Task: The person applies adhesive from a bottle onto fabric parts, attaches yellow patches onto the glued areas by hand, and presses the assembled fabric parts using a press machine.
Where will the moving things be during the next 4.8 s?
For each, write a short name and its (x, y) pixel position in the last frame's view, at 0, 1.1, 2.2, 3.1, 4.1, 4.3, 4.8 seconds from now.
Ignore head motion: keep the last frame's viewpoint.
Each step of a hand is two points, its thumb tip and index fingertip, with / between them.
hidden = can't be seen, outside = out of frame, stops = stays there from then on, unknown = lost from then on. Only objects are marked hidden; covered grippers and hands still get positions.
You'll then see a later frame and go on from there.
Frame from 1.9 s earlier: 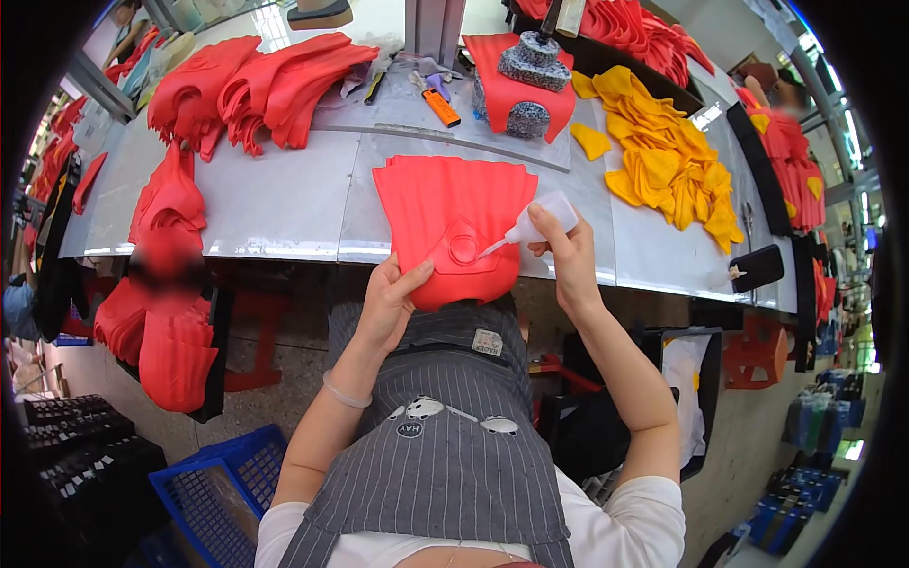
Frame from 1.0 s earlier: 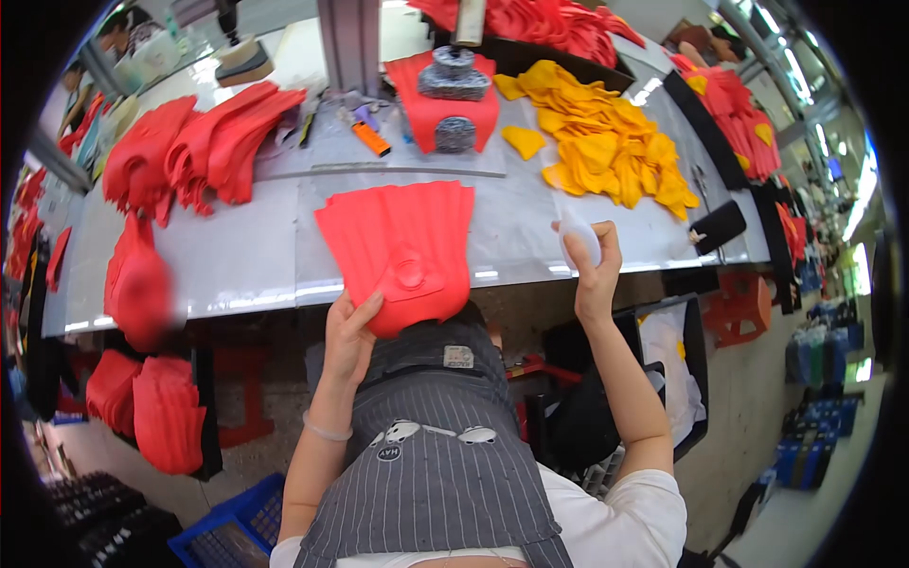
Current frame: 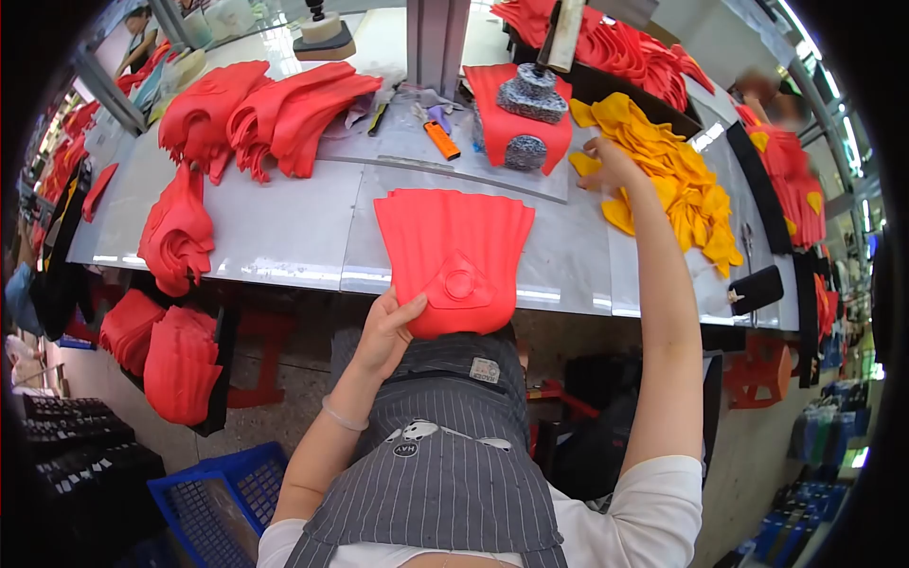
yellow patch: (585, 165) (463, 291) (472, 319) (418, 295) hidden hidden hidden
single red fabric part: (454, 258) (447, 259) (469, 266) (417, 253) hidden hidden hidden
press lever with cream handle: (565, 35) (565, 35) (565, 35) outside hidden hidden hidden
left hand: (421, 293)/(431, 273) (435, 319)/(435, 282) (446, 335)/(447, 291) (392, 312)/(386, 259) unknown
right hand: (582, 184)/(586, 149) (470, 305)/(492, 285) (497, 333)/(499, 285) unknown

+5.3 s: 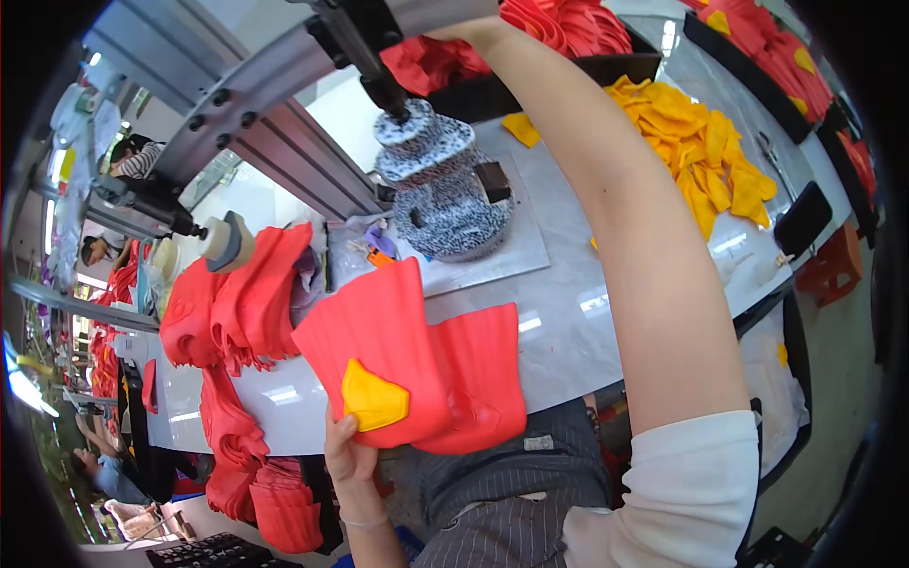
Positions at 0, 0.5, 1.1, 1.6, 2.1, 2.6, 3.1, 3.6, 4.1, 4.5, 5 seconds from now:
yellow patch: (372, 398) (432, 293) (446, 188) (442, 191) (443, 189) (442, 189) (440, 211) hidden hidden hidden hidden
single red fabric part: (376, 352) (423, 277) (448, 200) (443, 200) (436, 195) (445, 200) (446, 208) stops
neat stack of red fabric parts: (476, 378) (476, 378) (476, 378) (476, 378) (476, 378) (476, 378) (476, 378) (476, 378) (458, 373) (464, 361) (455, 372)
press lever with cream handle: hidden hidden hidden hidden hidden hidden outside (358, 117) stops
left hand: (348, 419)/(345, 371) (402, 312)/(395, 271) (428, 196)/(409, 173) (429, 203)/(404, 183) (430, 208)/(394, 181) (434, 203)/(383, 188) (315, 190)/(372, 155) (334, 195)/(386, 167) (385, 419)/(356, 389) (387, 437)/(364, 409) (410, 470)/(378, 459)
right hand: (439, 29)/(443, 15) (535, 166)/(543, 156) (483, 200)/(507, 170) (460, 219)/(497, 166) (466, 216)/(487, 163) (541, 30)/(544, 18) unknown

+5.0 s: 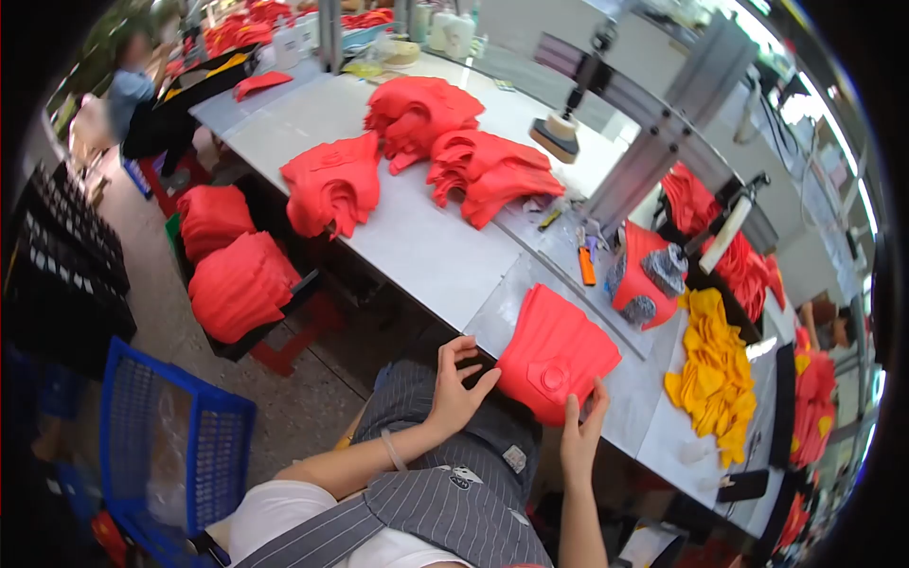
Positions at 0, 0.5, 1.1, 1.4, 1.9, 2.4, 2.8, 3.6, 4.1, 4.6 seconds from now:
neat stack of red fabric parts: (557, 355) (529, 376) (523, 378) (528, 379) (534, 378) (542, 382) (648, 360) (609, 386) (584, 401) hidden
curled stack of red fabric parts: (332, 185) (332, 185) (332, 185) (335, 183) (330, 184) (347, 251) (475, 295) (566, 355) (599, 340) (570, 341)
left hand: (499, 375)/(478, 345) (487, 379)/(483, 365) (337, 221)/(275, 209) (337, 205)/(283, 204) (310, 201)/(307, 195) (301, 288)/(307, 265) (422, 343)/(433, 291) (528, 403)/(519, 322) (598, 380)/(615, 328) (558, 381)/(578, 337)
right hand: (575, 398)/(598, 379) (577, 420)/(569, 404) (546, 412)/(556, 391) (554, 411)/(563, 390) (551, 416)/(574, 390) (578, 404)/(581, 381) (690, 443)/(677, 401) (617, 386)/(608, 373) (630, 370)/(617, 360) (596, 377)/(601, 371)

